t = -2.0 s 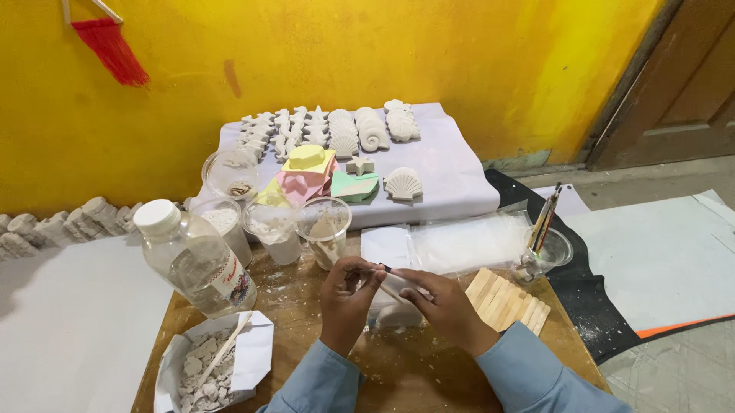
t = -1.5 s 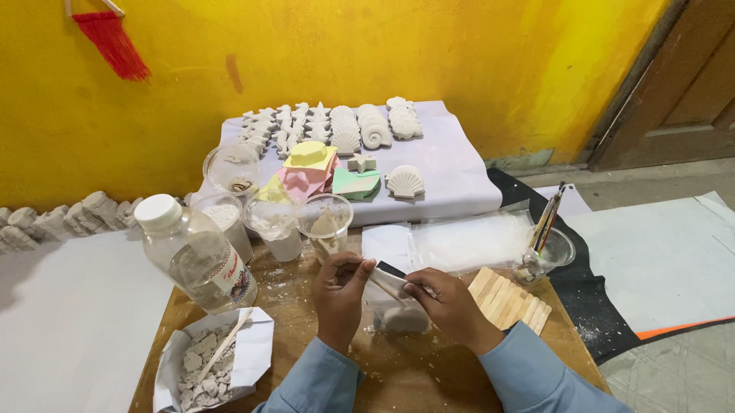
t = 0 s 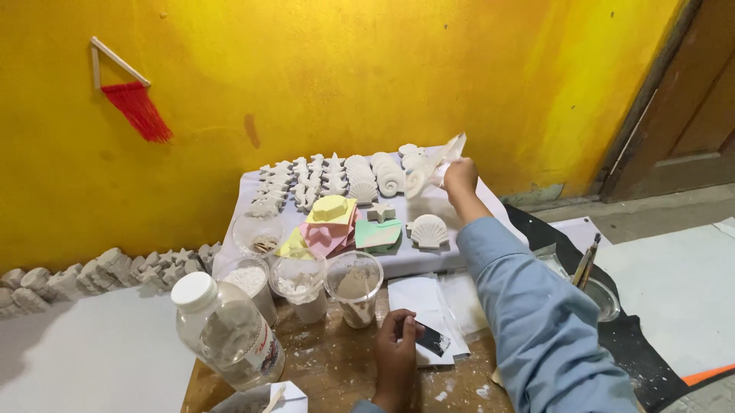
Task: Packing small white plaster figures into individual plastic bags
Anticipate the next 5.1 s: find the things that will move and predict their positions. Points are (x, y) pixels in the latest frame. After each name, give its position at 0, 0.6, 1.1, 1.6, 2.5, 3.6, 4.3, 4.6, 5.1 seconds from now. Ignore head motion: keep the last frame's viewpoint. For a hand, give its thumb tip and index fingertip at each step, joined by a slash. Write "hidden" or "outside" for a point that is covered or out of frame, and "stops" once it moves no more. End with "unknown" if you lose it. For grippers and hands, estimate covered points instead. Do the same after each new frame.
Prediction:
clear bag with plaster spiral shell and paintbrush: (432, 171) (440, 203) (438, 202) (436, 198) (442, 202) stops
small flat black tool: (428, 337) (428, 335) (430, 333) (430, 333) (430, 332) hidden hidden hidden (411, 322)
long clear plastic bag: hidden hidden hidden hidden (487, 293) (446, 391) (457, 400) (461, 386) (458, 386)
left hand: (410, 319)/(417, 319) (408, 319)/(415, 318) (408, 318)/(414, 315) (404, 314)/(411, 312) (403, 314)/(409, 312) (437, 332)/(430, 314) (436, 341)/(442, 327) (436, 336)/(438, 336) (437, 338)/(438, 337)
right hand: (457, 166)/(449, 161) (463, 200)/(460, 190) (467, 198)/(468, 193) (438, 188)/(438, 175) (477, 290)/(482, 296) (451, 321)/(444, 311) (455, 323)/(448, 327) (456, 290)/(448, 280) (414, 245)/(413, 217)

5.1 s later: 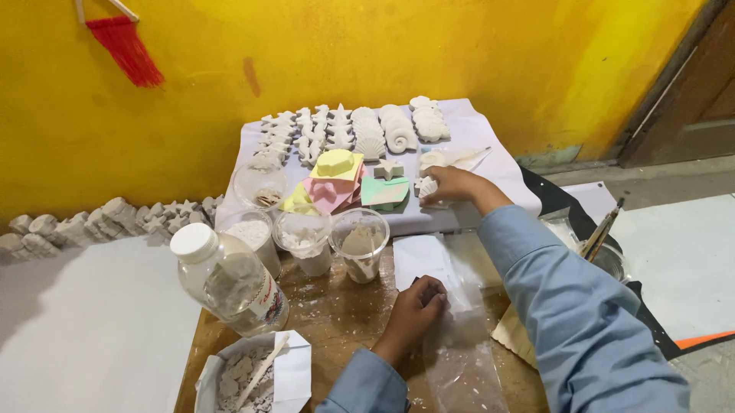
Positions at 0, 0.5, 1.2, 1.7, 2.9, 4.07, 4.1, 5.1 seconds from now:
long clear plastic bag: (459, 344) (460, 344) (455, 329) (451, 332) (463, 315) (448, 323) (448, 323) (462, 331)
white plaster scallop shell: (427, 187) (428, 187) (386, 152) (384, 162) (382, 159) (376, 161) (376, 160) (424, 179)
white ridged plaster fish figure: hidden hidden (423, 185) (423, 185) (423, 221) (425, 268) (424, 268) (433, 274)
left hand: (442, 298)/(442, 297) (442, 296)/(442, 297) (443, 294)/(441, 294) (443, 293)/(442, 293) (425, 280)/(420, 281) (419, 276)/(412, 277) stops
right hand: (422, 204)/(422, 175) (425, 200)/(422, 179) (374, 152)/(373, 151) (375, 150)/(385, 157) (418, 232)/(433, 225) (372, 158)/(384, 159) (373, 155)/(382, 156) (424, 173)/(438, 176)

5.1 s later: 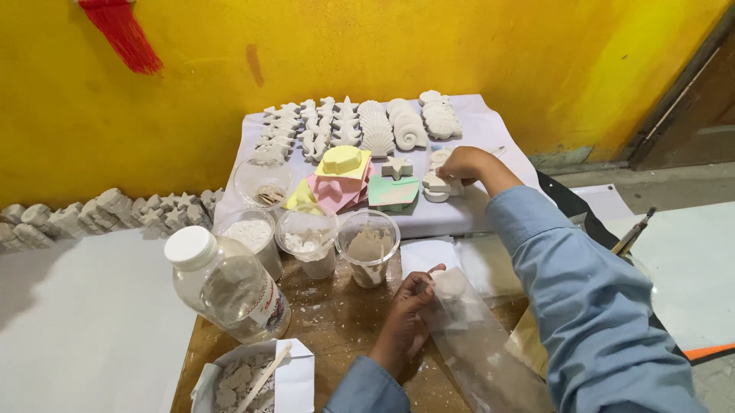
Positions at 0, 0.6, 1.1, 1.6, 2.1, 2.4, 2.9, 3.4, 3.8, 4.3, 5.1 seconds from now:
long clear plastic bag: (480, 348) (477, 350) (478, 352) (487, 379) (478, 386) (480, 394) (456, 401) (458, 405) (484, 404) (487, 386) (495, 397)
white ridged plaster fish figure: (449, 285) (448, 285) (449, 288) (463, 303) (492, 266) (491, 277) (506, 323) (499, 351) (501, 335) (506, 318) (481, 293)
left hand: (435, 289)/(428, 289) (437, 291)/(429, 290) (435, 294)/(427, 293) (452, 312)/(446, 310) (456, 310)/(450, 306) (466, 322)/(462, 318) (463, 324)/(459, 321) (461, 323)/(456, 321) (463, 326)/(463, 309) (451, 312)/(449, 308) (472, 334)/(475, 329)
right hand: (437, 174)/(453, 177) (384, 180)/(389, 161) (442, 222)/(430, 216) (465, 317)/(457, 290) (502, 268)/(496, 250) (499, 280)/(495, 258) (520, 327)/(496, 303) (503, 349)/(480, 328) (511, 334)/(487, 315) (519, 318)/(495, 297) (485, 298)/(484, 273)

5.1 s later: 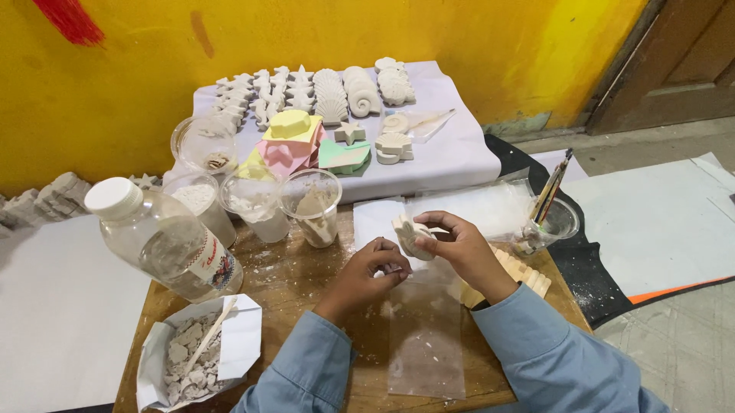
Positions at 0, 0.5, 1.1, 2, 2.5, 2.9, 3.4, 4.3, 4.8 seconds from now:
long clear plastic bag: (425, 329) (414, 326) (418, 332) (417, 337) (404, 308) (406, 312) (406, 315) (402, 325) (405, 316)
white ridged plaster fish figure: (415, 237) (417, 254) (419, 264) (421, 266) (423, 244) (419, 251) stops
left hand: (405, 275)/(408, 270) (397, 268)/(397, 260) (394, 261)/(390, 259) (394, 253)/(395, 251) (390, 246)/(390, 254) (392, 245)/(394, 242) (388, 244)/(397, 233) (389, 247)/(390, 251) (393, 246)/(391, 248)
right hand: (417, 241)/(419, 219) (418, 252)/(414, 236) (419, 259)/(415, 247) (423, 260)/(418, 253) (427, 240)/(425, 230) (421, 250)/(421, 237) (422, 253)/(421, 238) (425, 263)/(422, 250) (424, 257)/(422, 244)

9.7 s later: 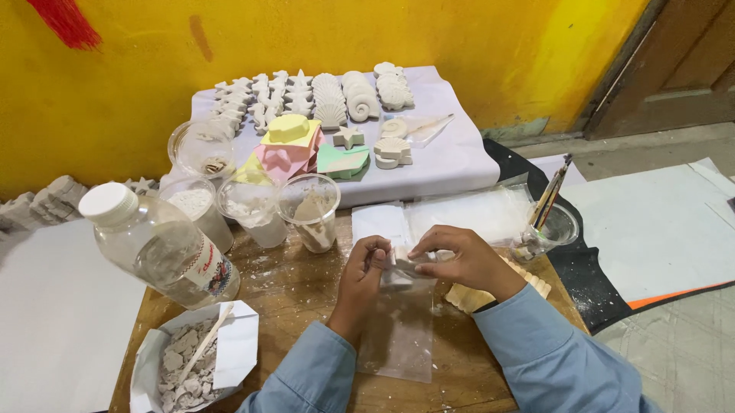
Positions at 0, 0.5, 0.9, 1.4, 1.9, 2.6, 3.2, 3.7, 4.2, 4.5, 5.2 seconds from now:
long clear plastic bag: (399, 321) (405, 331) (408, 333) (413, 335) (411, 340) (402, 341) (410, 338) (406, 341) (401, 345) (399, 339) (417, 322)
white ridged plaster fish figure: (409, 262) (419, 266) (416, 266) (415, 266) (417, 275) (415, 276) (416, 272) (417, 279) (413, 285) (412, 276) (404, 260)
left hand: (381, 250)/(387, 248) (399, 266)/(406, 256) (395, 261)/(402, 251) (390, 256)/(394, 257) (389, 258)/(387, 267) (400, 263)/(387, 244) (389, 253)/(395, 252) (384, 253)/(386, 259) (387, 261)/(389, 264) (403, 264)/(384, 248) (381, 250)/(378, 250)
right hand: (415, 269)/(414, 257) (419, 260)/(415, 251) (420, 262)/(415, 251) (422, 263)/(416, 251) (423, 276)/(419, 266) (410, 267)/(409, 264) (414, 263)/(411, 257) (414, 270)/(412, 265) (412, 280)/(409, 278) (412, 252)/(403, 248) (419, 248)/(415, 242)

